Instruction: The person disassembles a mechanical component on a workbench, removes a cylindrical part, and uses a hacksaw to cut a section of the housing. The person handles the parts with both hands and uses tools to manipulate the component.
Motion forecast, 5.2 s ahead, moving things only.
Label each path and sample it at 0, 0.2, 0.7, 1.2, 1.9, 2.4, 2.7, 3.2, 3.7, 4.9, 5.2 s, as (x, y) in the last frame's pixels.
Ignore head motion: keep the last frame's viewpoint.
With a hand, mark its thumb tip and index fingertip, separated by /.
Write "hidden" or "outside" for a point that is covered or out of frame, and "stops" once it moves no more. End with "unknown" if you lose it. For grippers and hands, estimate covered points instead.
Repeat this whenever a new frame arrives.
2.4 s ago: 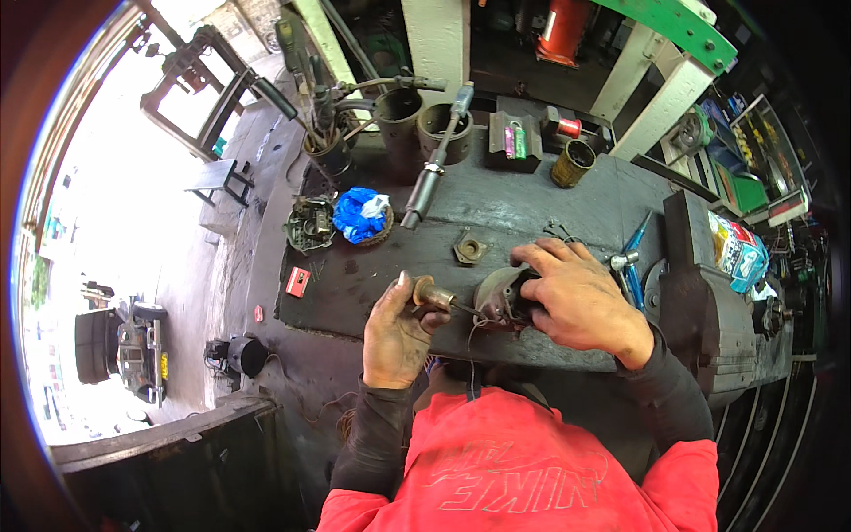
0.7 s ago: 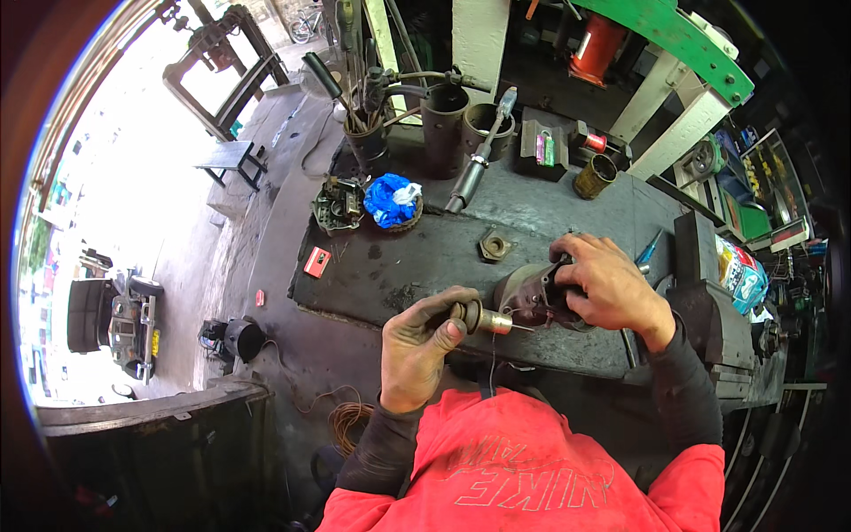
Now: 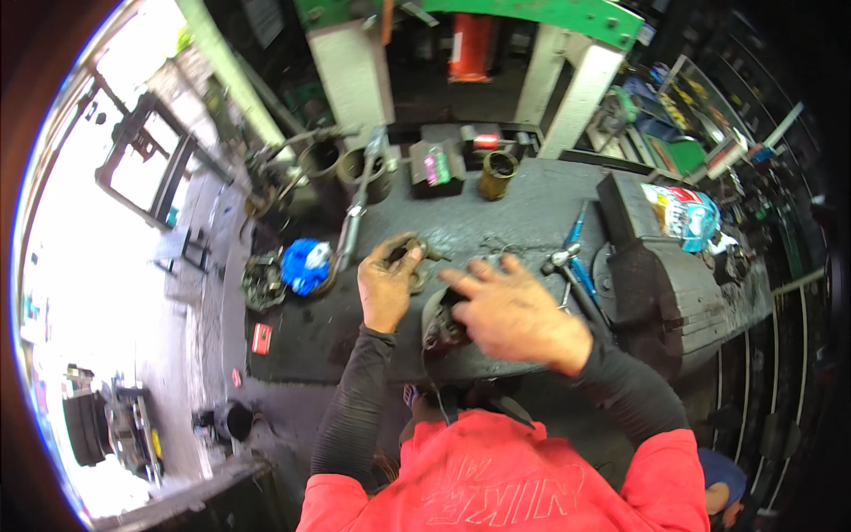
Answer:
cast metal starter motor housing: (448, 323) (438, 317) (444, 314) (451, 318) (465, 313) (483, 311) (473, 314) (467, 319) (468, 323) (415, 279) (456, 317)
cylindrical solenoid plunger with disc: (423, 251) (452, 244) (461, 243) (476, 239) stops
thin dark metal spring: hidden hidden hidden hidden hidden (547, 237) (543, 259) (528, 257) stops
left hand: (418, 252)/(412, 239) (442, 237)/(441, 235) (450, 239)/(448, 232) (417, 309)/(417, 283) (422, 341)/(421, 326) (468, 348)/(476, 357) (459, 351)/(466, 360) (453, 357)/(460, 358) (422, 335)/(414, 280) (435, 304)/(409, 256) (458, 335)/(454, 278)
right hand: (477, 330)/(472, 319) (452, 333)/(452, 325) (445, 330)/(447, 325) (478, 325)/(477, 319) (479, 318)/(472, 306) (563, 232)/(559, 231) (550, 242)/(558, 244) (536, 243)/(539, 239) (495, 364)/(521, 315) (446, 342)/(423, 360) (488, 335)/(461, 331)

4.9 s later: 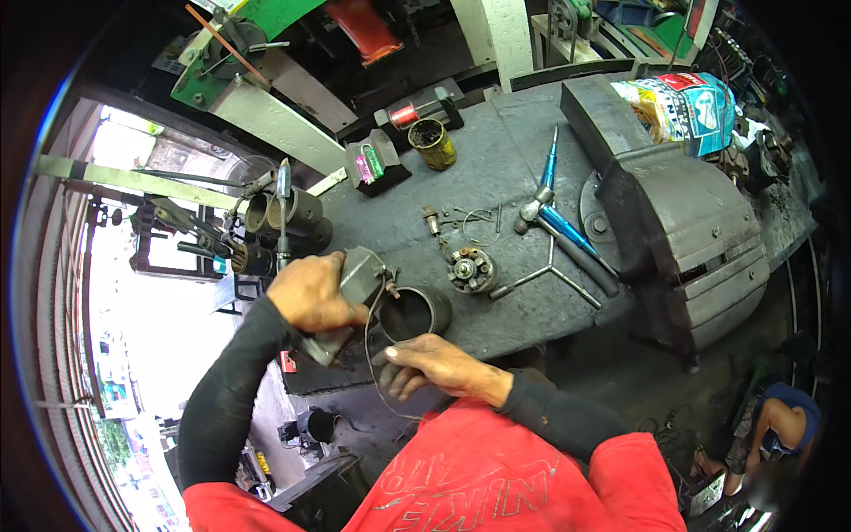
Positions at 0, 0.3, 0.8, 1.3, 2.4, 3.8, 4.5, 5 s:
cast metal starter motor housing: (348, 295) (389, 324) (415, 332) (411, 333) (408, 319) (422, 328) (438, 335) (440, 334)
left hand: (362, 318)/(337, 277) (377, 348)/(351, 298) (410, 357)/(379, 314) (417, 360)/(381, 324) (411, 342)/(385, 310) (430, 351)/(394, 311) (439, 362)/(413, 313) (435, 362)/(413, 313)
right hand: (391, 348)/(381, 366) (419, 338)/(408, 332) (439, 380)/(432, 367) (429, 376)/(421, 379) (421, 357)/(424, 367) (447, 369)/(445, 371) (466, 377)/(468, 372) (471, 371)/(468, 366)

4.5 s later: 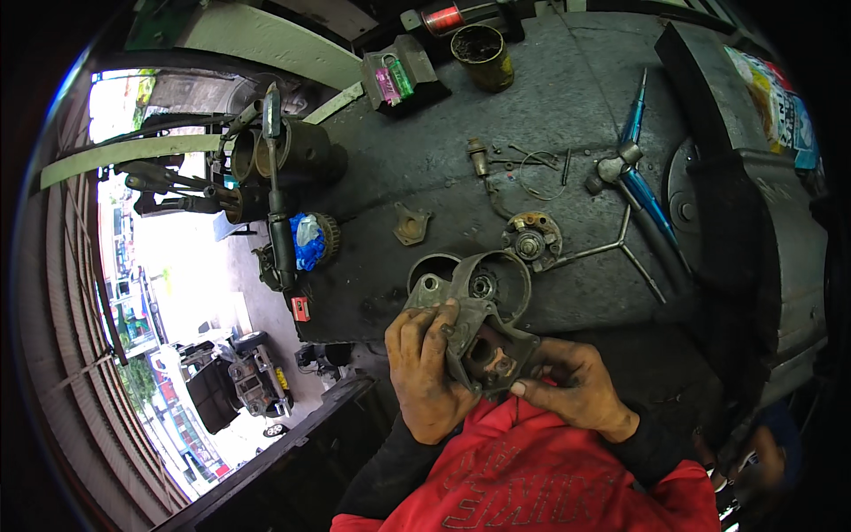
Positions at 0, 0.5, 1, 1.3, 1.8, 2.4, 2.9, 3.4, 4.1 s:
cast metal starter motor housing: (481, 323) (485, 324) (483, 324) (483, 323) (448, 305) (428, 302) (432, 304) (439, 301) (443, 304)
left hand: (480, 360)/(453, 303) (475, 359)/(453, 303) (484, 357)/(455, 302) (482, 355)/(451, 301) (462, 334)/(419, 300) (434, 343)/(384, 279) (420, 358)/(387, 277) (442, 372)/(436, 336) (450, 374)/(443, 337)
right hand: (512, 390)/(514, 380) (518, 384)/(514, 373) (518, 383)/(513, 370) (514, 381)/(513, 369) (475, 369)/(479, 347) (468, 359)/(470, 338) (475, 358)/(483, 329) (467, 347)/(473, 324) (476, 348)/(480, 329)

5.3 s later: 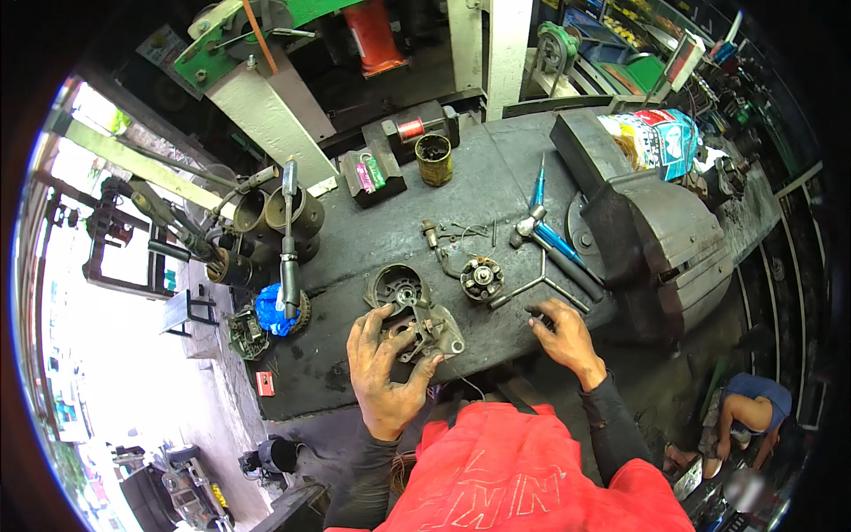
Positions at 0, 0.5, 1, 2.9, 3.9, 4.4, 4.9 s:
cast metal starter motor housing: (412, 317) (422, 318) (406, 302) (399, 281) (403, 314) (395, 312) (388, 311)
small silver wrench: hidden hidden hidden hidden (521, 352) (490, 352) (472, 331)
left hand: (440, 358)/(412, 334) (428, 361)/(407, 335) (401, 357)/(368, 342) (422, 321)/(413, 295) (416, 356)/(409, 328) (424, 355)/(409, 329) (428, 346)/(413, 325)
right hand: (534, 322)/(532, 308) (636, 351)/(630, 331) (736, 160)/(730, 155) (710, 207)/(705, 174) (508, 331)/(497, 310) (470, 328)/(460, 309) (439, 321)/(436, 316)

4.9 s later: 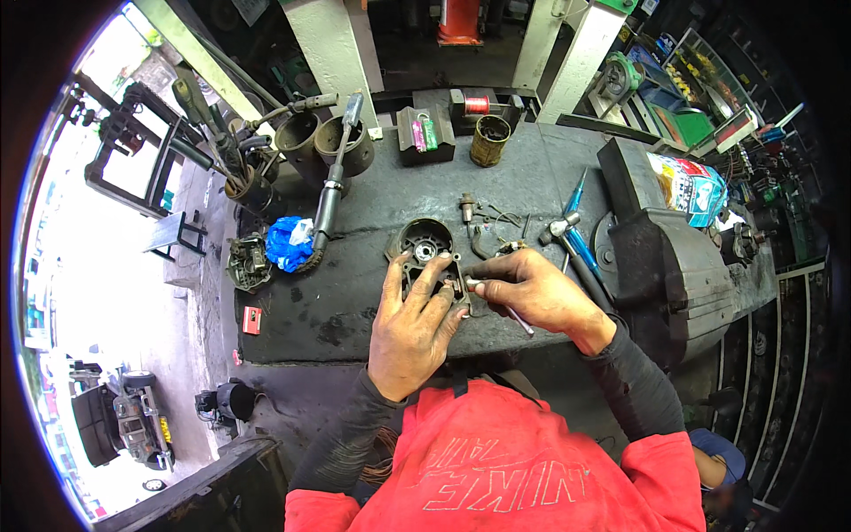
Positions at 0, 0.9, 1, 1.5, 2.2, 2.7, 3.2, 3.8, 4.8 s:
small silver wrench: (505, 307) (482, 288) (480, 279) (473, 244) (472, 238) (470, 243) (503, 257) (469, 238) (553, 280)
left hand: (461, 312)/(451, 287) (461, 317)/(449, 294) (460, 313)/(449, 290) (461, 311)/(450, 288) (461, 310)/(451, 287) (458, 314)/(447, 290) (458, 313)/(448, 292) (459, 313)/(448, 289) (458, 337)/(395, 261)
right hand: (477, 289)/(470, 285) (477, 299)/(468, 280) (477, 287)/(469, 271) (489, 273)/(473, 260) (490, 276)/(479, 264) (484, 265)/(472, 253) (512, 190)/(470, 241) (476, 188)/(482, 242) (578, 255)/(583, 233)

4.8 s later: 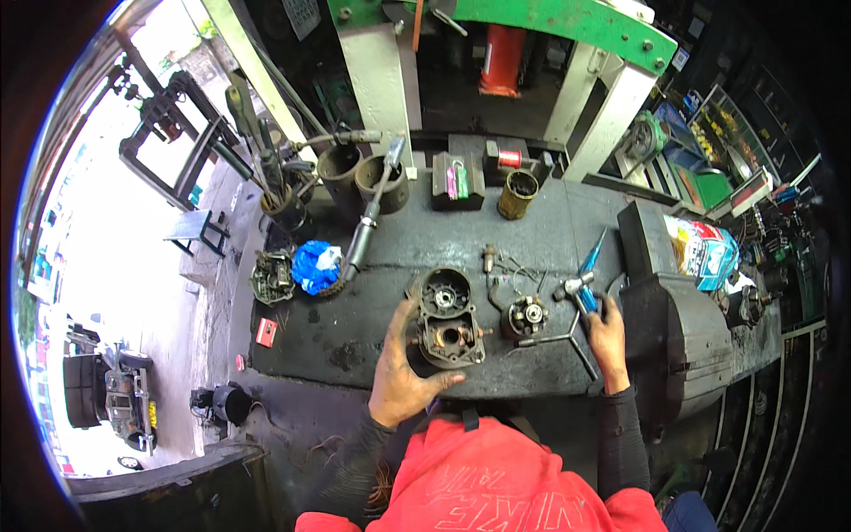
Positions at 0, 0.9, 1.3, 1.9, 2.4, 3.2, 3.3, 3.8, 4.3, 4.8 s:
cast metal starter motor housing: (448, 319) (442, 317) (445, 317) (447, 314) (533, 361) (640, 350) (638, 350) (643, 342) stops
bench vise handle: hidden (657, 436) (657, 436) (657, 436) (657, 436) (614, 428) (606, 426) (626, 418) (642, 417) (714, 422)
left hand: (467, 380)/(417, 301) (464, 358)/(420, 302) (469, 358)/(425, 302) (465, 356)/(438, 305) (539, 412)/(528, 348) (640, 384)/(633, 344) (637, 382)/(632, 343) (641, 377)/(634, 334) stops
right hand: (588, 313)/(595, 292) (487, 337)/(479, 328) (485, 336)/(478, 327) (490, 329)/(484, 320) (595, 416)/(591, 396) (607, 432)/(597, 430) (601, 427)/(588, 421) (644, 415)/(640, 410) (649, 412)/(647, 404) (670, 443)/(678, 421)

